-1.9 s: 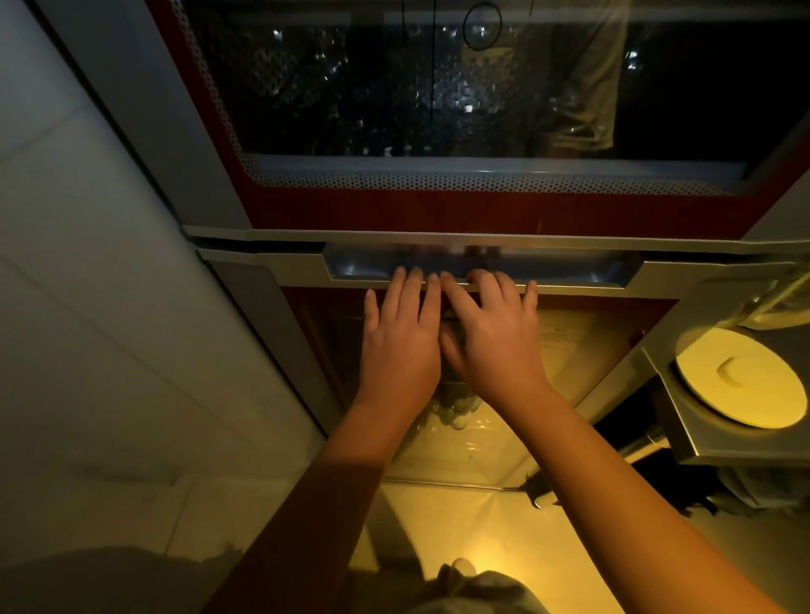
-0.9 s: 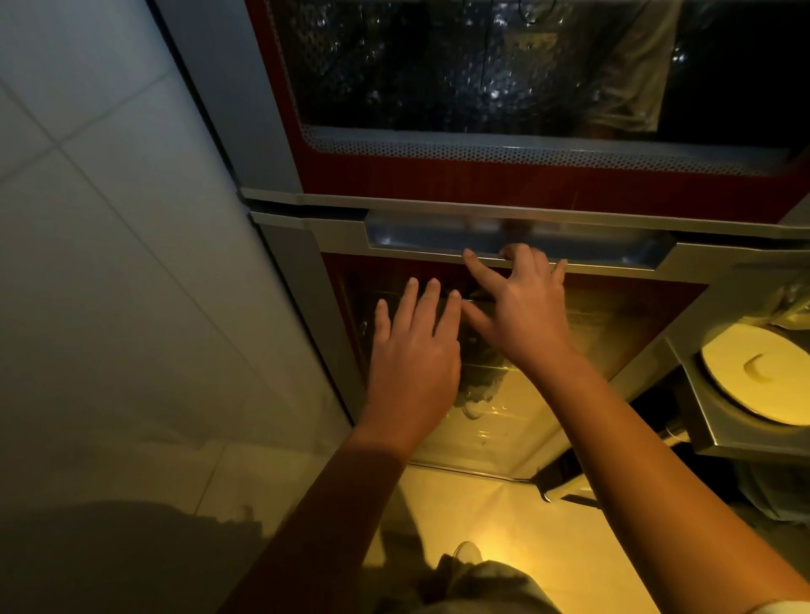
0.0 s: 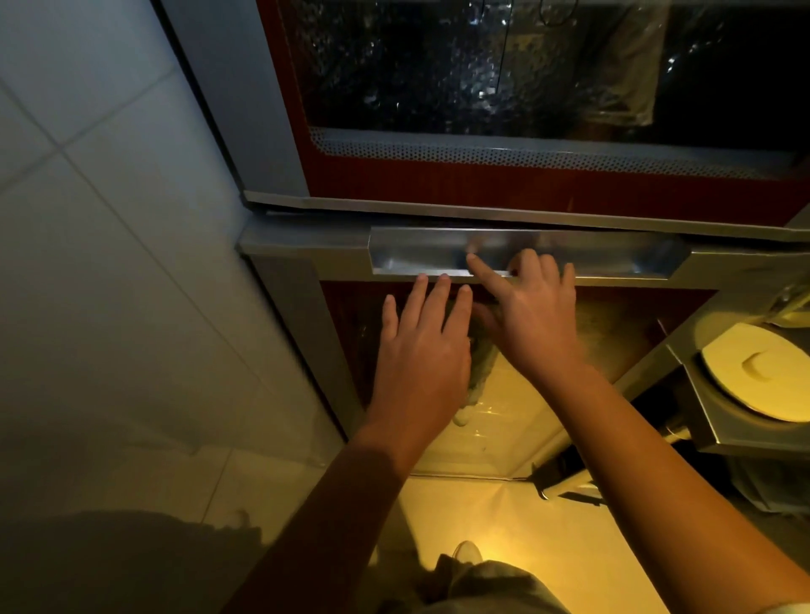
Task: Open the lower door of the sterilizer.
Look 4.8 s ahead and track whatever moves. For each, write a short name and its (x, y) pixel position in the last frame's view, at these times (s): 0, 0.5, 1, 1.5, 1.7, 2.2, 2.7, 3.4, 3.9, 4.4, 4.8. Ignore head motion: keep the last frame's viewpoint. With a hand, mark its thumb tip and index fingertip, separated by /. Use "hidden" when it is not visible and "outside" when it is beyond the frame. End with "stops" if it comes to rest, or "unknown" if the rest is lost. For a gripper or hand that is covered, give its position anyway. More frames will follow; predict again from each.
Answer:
lower sterilizer door with glass panel: (494, 373) (502, 428) (504, 456) (496, 457) (499, 464) (530, 469) (574, 492) (631, 561) (639, 569) (661, 581) (675, 588)
left hand: (457, 336)/(456, 289) (506, 415)/(511, 362) (451, 488)/(450, 424) (394, 547)/(370, 464) (401, 575)/(390, 489) outside/(489, 611) outside outside outside outside outside
right hand: (477, 305)/(478, 258) (505, 377)/(499, 343) (452, 460)/(450, 410) (452, 495)/(449, 437) (469, 521)/(464, 460) (552, 607)/(534, 553) outside outside outside outside outside

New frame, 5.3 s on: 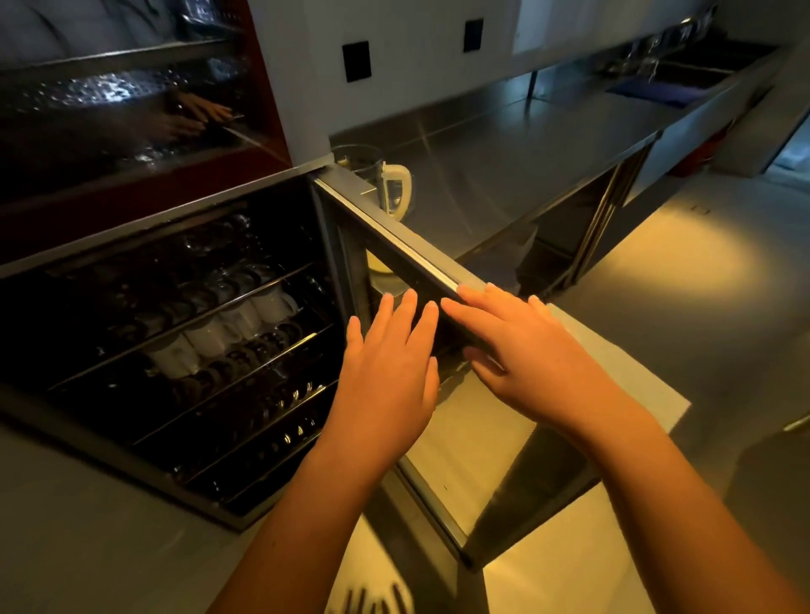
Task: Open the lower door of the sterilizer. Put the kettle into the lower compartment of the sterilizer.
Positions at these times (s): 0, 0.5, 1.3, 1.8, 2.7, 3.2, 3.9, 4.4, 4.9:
lower sterilizer door with glass panel: (462, 386) (361, 240) stops
glass kettle with white handle: (363, 180) (363, 180) (363, 180) (363, 180) (363, 180) (363, 180) (350, 173) (349, 175) (355, 151)
left hand: (433, 343)/(433, 279) (334, 319)/(324, 261) (381, 202)/(384, 159) (367, 171)/(375, 132) (395, 174)/(394, 138) (391, 144)/(384, 107) (390, 151)/(385, 116) stops
right hand: (454, 347)/(428, 287) (344, 333)/(341, 259) (376, 221)/(372, 175) (364, 183)/(370, 142) (396, 161)/(398, 131) (398, 173)/(397, 147) (386, 179)/(390, 170) (388, 179)/(392, 177) (394, 161)/(397, 156)

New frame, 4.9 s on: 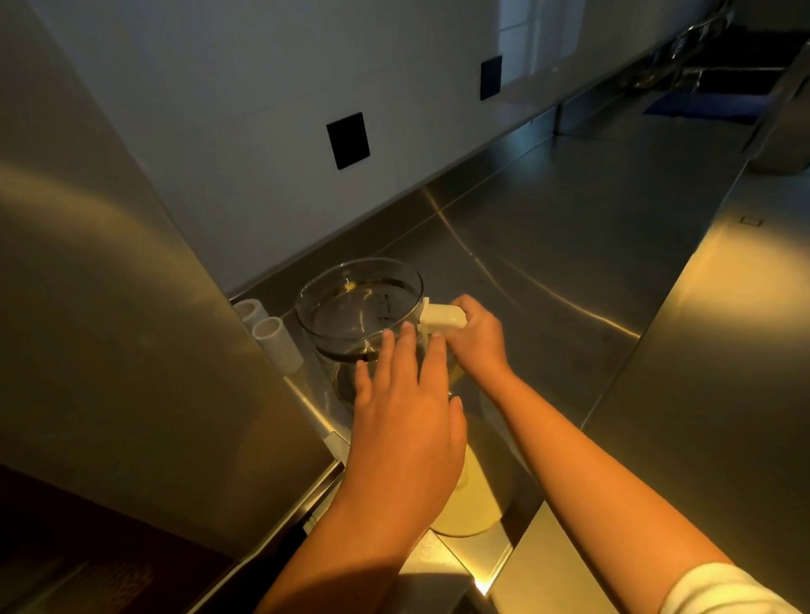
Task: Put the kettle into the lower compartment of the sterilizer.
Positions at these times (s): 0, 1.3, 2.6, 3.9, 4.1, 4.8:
glass kettle with white handle: (367, 327) (588, 253) hidden hidden hidden hidden
left hand: (453, 377)/(435, 302) (439, 347)/(466, 346) outside unknown
right hand: (433, 326)/(439, 318) (727, 218)/(759, 198) unknown

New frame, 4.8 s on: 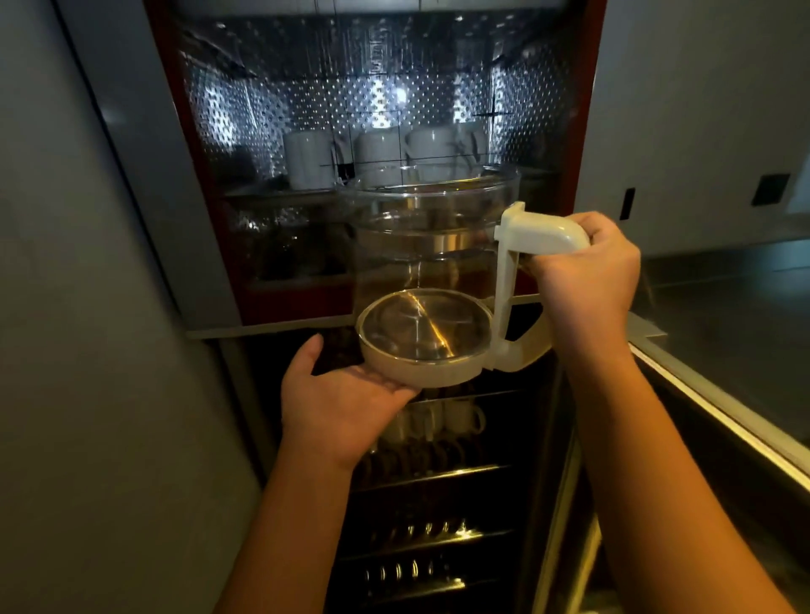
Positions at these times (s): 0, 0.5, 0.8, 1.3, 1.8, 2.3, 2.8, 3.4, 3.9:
glass kettle with white handle: (428, 276) (406, 388) (397, 421) (384, 437) (364, 426) (363, 415) (370, 419) (386, 390) (368, 369)
left hand: (334, 328)/(401, 350) (332, 401)/(393, 414) (330, 436)/(390, 451) (318, 456)/(376, 451) (305, 445)/(361, 441) (319, 429)/(367, 429) (322, 440)/(370, 438) (333, 410)/(378, 421) (323, 385)/(363, 389)
right hand: (517, 241)/(543, 216) (492, 325)/(511, 312) (471, 364)/(490, 363) (458, 401)/(473, 401) (435, 390)/(448, 380) (429, 384)/(439, 385) (436, 392)/(443, 390) (445, 354)/(452, 350) (424, 330)/(431, 322)

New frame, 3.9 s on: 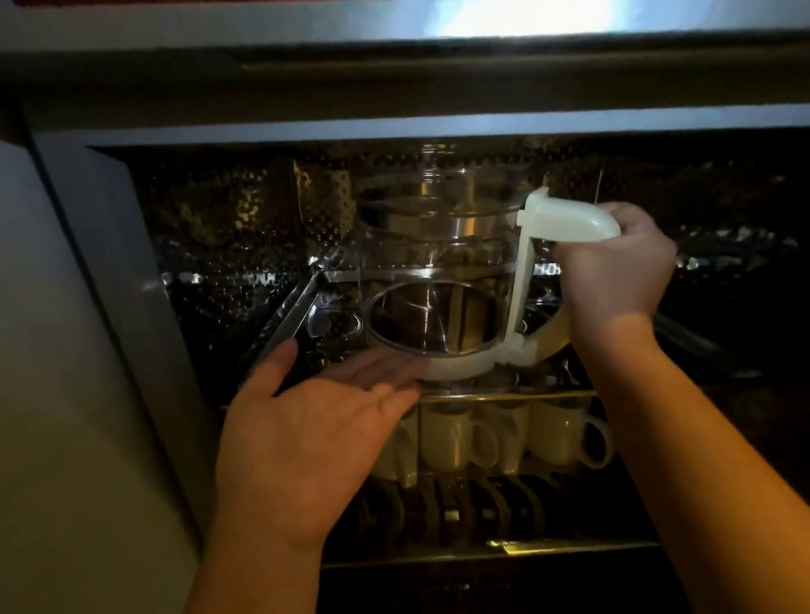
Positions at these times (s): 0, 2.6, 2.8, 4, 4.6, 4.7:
glass kettle with white handle: (439, 272) (356, 280) (378, 275) stops
right hand: (551, 229)/(581, 199) (428, 261)/(452, 250) (433, 281)/(459, 271) (560, 382)/(571, 287) unknown

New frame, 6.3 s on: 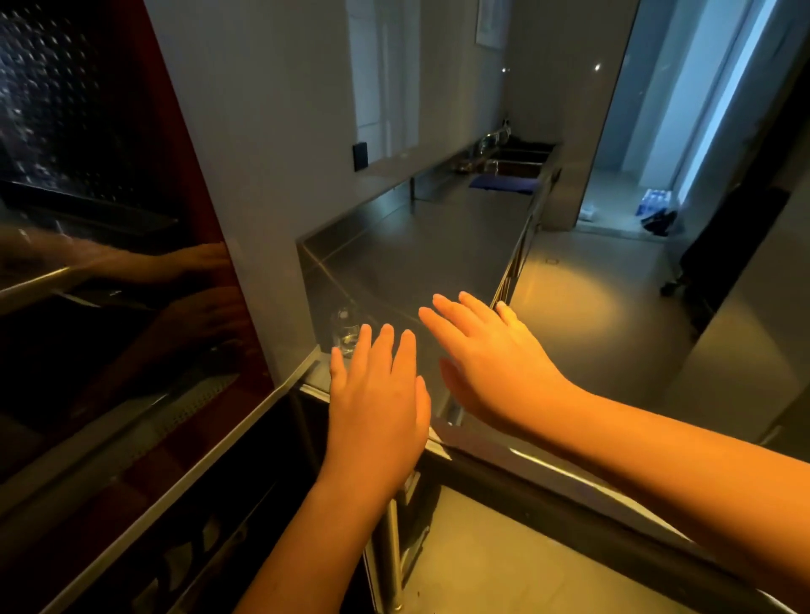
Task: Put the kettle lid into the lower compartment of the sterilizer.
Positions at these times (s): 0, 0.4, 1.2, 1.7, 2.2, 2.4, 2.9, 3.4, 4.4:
round cream kettle lid: (388, 420) (388, 420) (388, 420) (388, 420) (388, 420) (382, 414) (382, 418) (384, 410) (427, 310)
left hand: (421, 361)/(406, 306) (404, 311)/(387, 261) (376, 315)/(353, 286) (378, 308)/(359, 267) (376, 309)/(359, 269) (377, 309)/(360, 268) (378, 311)/(361, 269) (377, 313)/(361, 272) (400, 294)/(383, 246)
right hand: (435, 359)/(415, 294) (411, 321)/(393, 270) (388, 376)/(381, 343) (369, 411)/(363, 381) (369, 416)/(355, 398) (375, 417)/(361, 401) (377, 440)/(365, 415) (368, 404)/(357, 394) (411, 303)/(395, 284)

